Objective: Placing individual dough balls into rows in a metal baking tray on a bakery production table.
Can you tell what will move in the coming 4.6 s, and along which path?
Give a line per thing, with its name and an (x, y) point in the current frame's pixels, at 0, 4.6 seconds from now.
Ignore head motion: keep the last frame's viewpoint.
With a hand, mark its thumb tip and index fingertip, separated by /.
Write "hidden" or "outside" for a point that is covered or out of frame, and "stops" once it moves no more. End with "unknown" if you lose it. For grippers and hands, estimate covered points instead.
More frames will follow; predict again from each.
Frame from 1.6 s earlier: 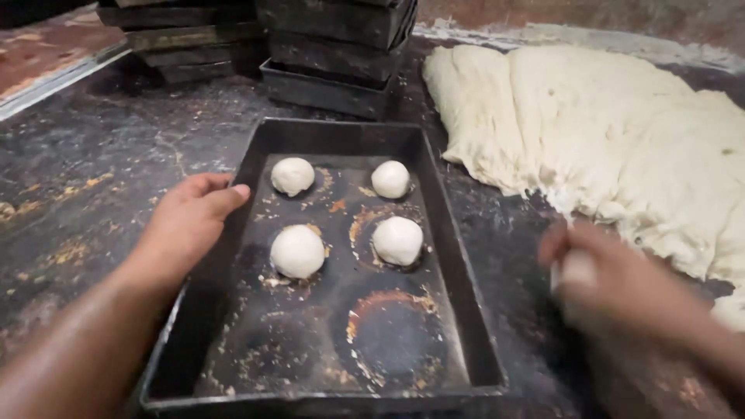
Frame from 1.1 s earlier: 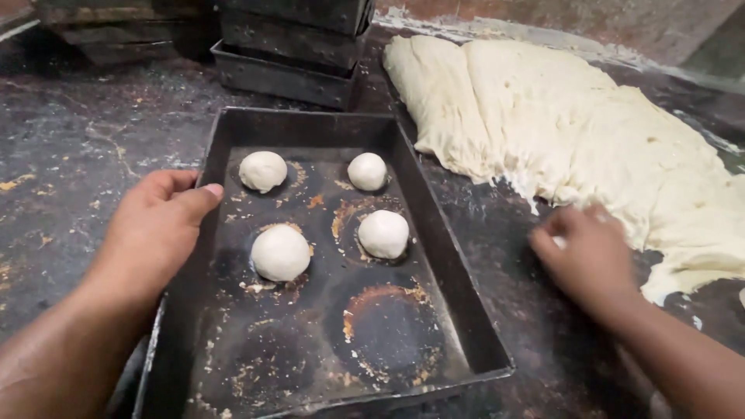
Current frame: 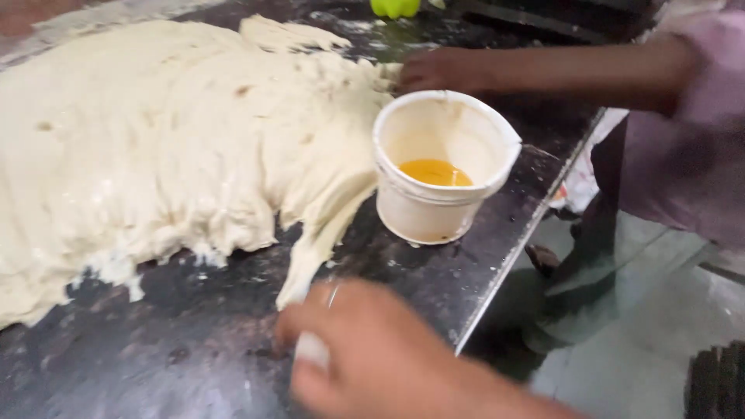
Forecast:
dough ball: (314, 351) (321, 328)
right hand: (307, 373)/(289, 348) (302, 350)/(317, 322)

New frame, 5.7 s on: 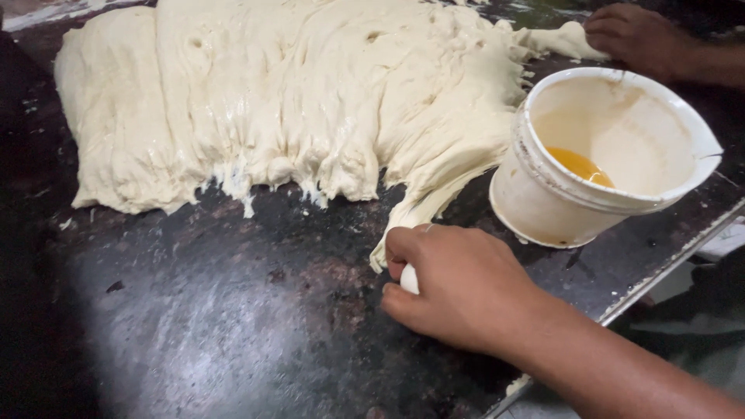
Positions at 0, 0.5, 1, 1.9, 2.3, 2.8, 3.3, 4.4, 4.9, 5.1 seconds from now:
dough ball: (411, 279) (291, 290) (181, 343) (168, 378) (235, 410) (194, 377) outside outside stops
dough ball: hidden hidden hidden hidden hidden hidden hidden (206, 314) (190, 345) (180, 365)
right hand: (388, 297)/(404, 274) (235, 234)/(252, 256) (166, 352)/(187, 321) (167, 368)/(174, 359) (195, 405)/(200, 385) (202, 390)/(195, 333) outside (178, 307)/(212, 292) (175, 412)/(188, 386) (166, 389)/(162, 345)

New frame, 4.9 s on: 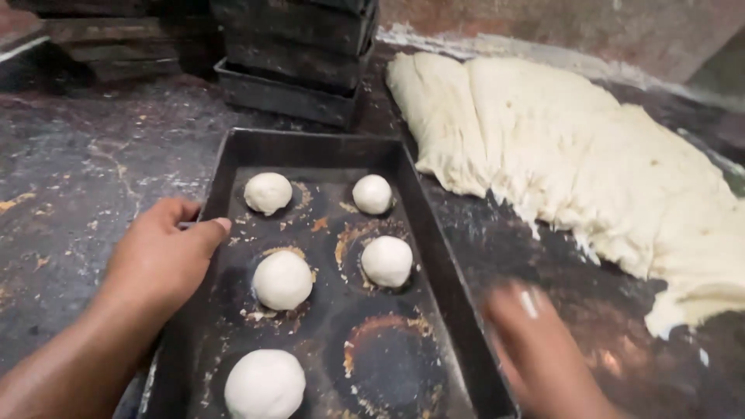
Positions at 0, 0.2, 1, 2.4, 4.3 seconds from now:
black metal baking tray: (324, 285) (316, 291) (342, 284) hidden (414, 262)
dough ball: (529, 278) (538, 285) (558, 240) hidden (560, 304)
left hand: (220, 224)/(205, 224) (216, 222)/(210, 229) (205, 218)/(201, 230) unknown
right hand: (498, 313)/(502, 303) (519, 294)/(526, 267) (558, 229)/(528, 213) (552, 279)/(552, 274) (552, 303)/(558, 296)

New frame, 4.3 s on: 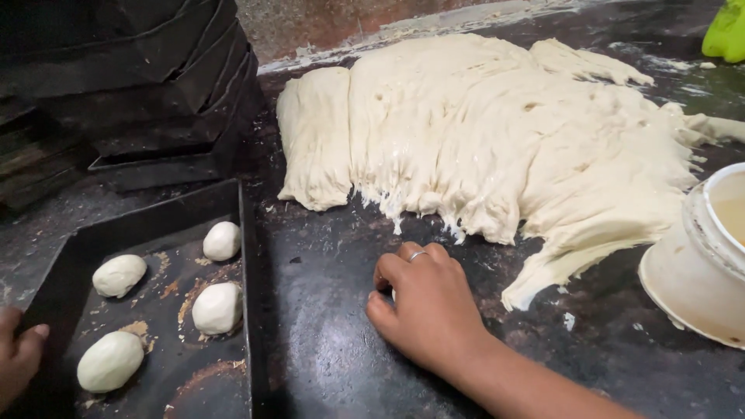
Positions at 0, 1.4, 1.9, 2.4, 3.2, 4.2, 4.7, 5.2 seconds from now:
black metal baking tray: (151, 314) (247, 228) (247, 228) (158, 342) (217, 322) stops
dough ball: (395, 296) (413, 268) (427, 274) (440, 281) (283, 388) (283, 388) (283, 388) hidden
right hand: (376, 299)/(388, 288) (424, 273)/(428, 259) (466, 307)/(462, 291) (420, 297)/(422, 270) (155, 358)/(192, 329) (166, 259)/(183, 260) (202, 242)/(221, 229) outside

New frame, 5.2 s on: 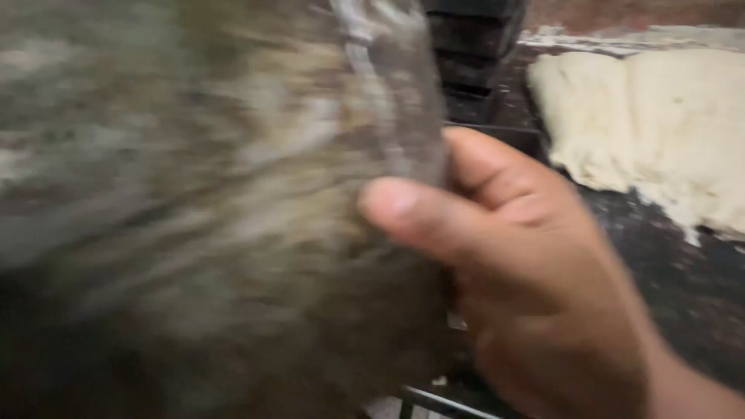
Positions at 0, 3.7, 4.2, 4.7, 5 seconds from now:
dented baking tray with six round marks: hidden (330, 150) (365, 212) (359, 218) (372, 225)

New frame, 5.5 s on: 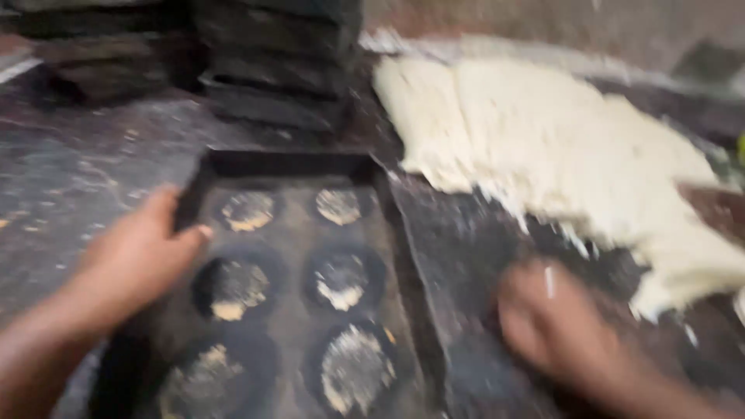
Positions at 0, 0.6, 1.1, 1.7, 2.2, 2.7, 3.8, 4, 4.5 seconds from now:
dented baking tray with six round marks: (285, 291) (286, 281) (286, 282) (262, 285) (266, 292) (266, 290) (274, 279) (266, 285) (264, 287)
dough ball: hidden hidden (506, 253) (497, 254) (490, 254) (507, 262) (542, 274) (504, 314) (538, 288)
left hand: (208, 228)/(180, 197) (206, 224)/(179, 199) (205, 226)/(172, 195) (180, 229)/(166, 209) (175, 226)/(151, 211) (182, 237)/(147, 208) (183, 231)/(151, 205) (181, 233)/(156, 211) (175, 228)/(159, 214)
right hand: (499, 288)/(496, 277) (504, 293)/(503, 284) (487, 268)/(498, 260) (475, 258)/(487, 236) (505, 273)/(520, 267) (597, 235)/(621, 235) (516, 269)/(526, 264) (495, 290)/(501, 282) (538, 318)/(533, 280)

